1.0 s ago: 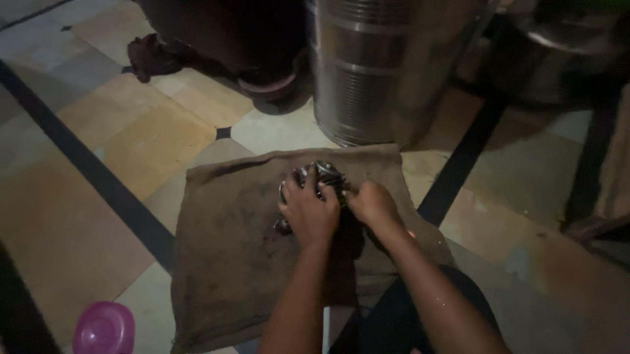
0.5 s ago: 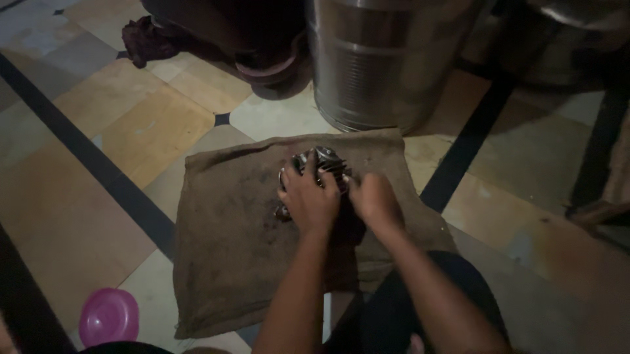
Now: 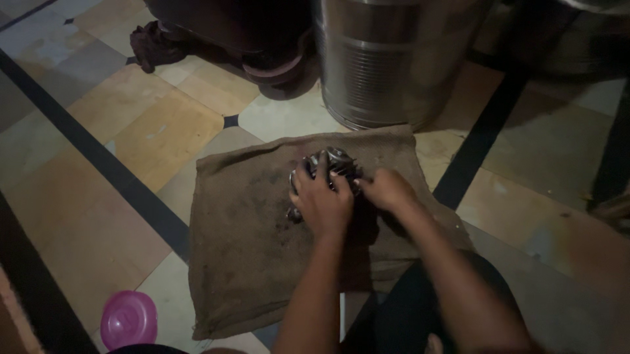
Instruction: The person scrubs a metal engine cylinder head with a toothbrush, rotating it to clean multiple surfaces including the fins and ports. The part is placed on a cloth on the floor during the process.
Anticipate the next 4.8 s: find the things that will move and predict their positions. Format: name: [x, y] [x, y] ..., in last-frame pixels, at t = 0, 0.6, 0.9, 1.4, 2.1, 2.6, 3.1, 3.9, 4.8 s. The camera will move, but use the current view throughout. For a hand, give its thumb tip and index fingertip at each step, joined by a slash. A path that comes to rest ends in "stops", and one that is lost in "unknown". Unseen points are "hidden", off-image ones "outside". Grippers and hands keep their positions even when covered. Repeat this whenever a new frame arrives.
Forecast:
metal engine cylinder head: [327, 180] [326, 180] [327, 181] [335, 195] [330, 215] [328, 211] stops
orange-handled toothbrush: [360, 183] [391, 196] [399, 194] [404, 185] [364, 182] [367, 184] [396, 199] [404, 174] [371, 179]
left hand: [335, 174]/[321, 155] [334, 176]/[320, 156] [335, 186]/[321, 164] [336, 203]/[322, 178] [288, 215]/[279, 210] [301, 197]/[274, 191] [297, 194]/[280, 179] [297, 194]/[290, 181] [285, 202]/[289, 189]
right hand: [357, 181]/[369, 187] [355, 180]/[373, 187] [357, 183]/[366, 190] [406, 158]/[396, 172] [355, 180]/[354, 180] [364, 188]/[369, 192] [371, 204]/[365, 199] [381, 183]/[378, 184] [365, 182]/[366, 173]

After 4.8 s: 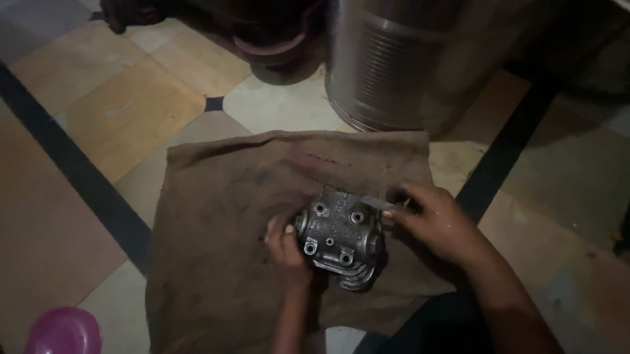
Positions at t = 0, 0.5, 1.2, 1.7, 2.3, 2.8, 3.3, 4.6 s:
orange-handled toothbrush: [399, 209] [421, 224] [420, 225] [426, 221] [432, 214] [421, 222] [430, 211] [440, 204]
left hand: [290, 228]/[295, 210] [284, 227]/[288, 212] [286, 229]/[292, 212] [286, 227]/[292, 211] [285, 227]/[285, 213] [286, 225]/[298, 211] [288, 228]/[285, 221] [293, 233]/[293, 223]
right hand: [391, 213]/[392, 199] [365, 236]/[370, 226] [361, 236]/[368, 229] [375, 224]/[382, 218] [389, 210]/[396, 207] [383, 208]/[386, 216] [392, 202]/[398, 204] [410, 191]/[417, 196]

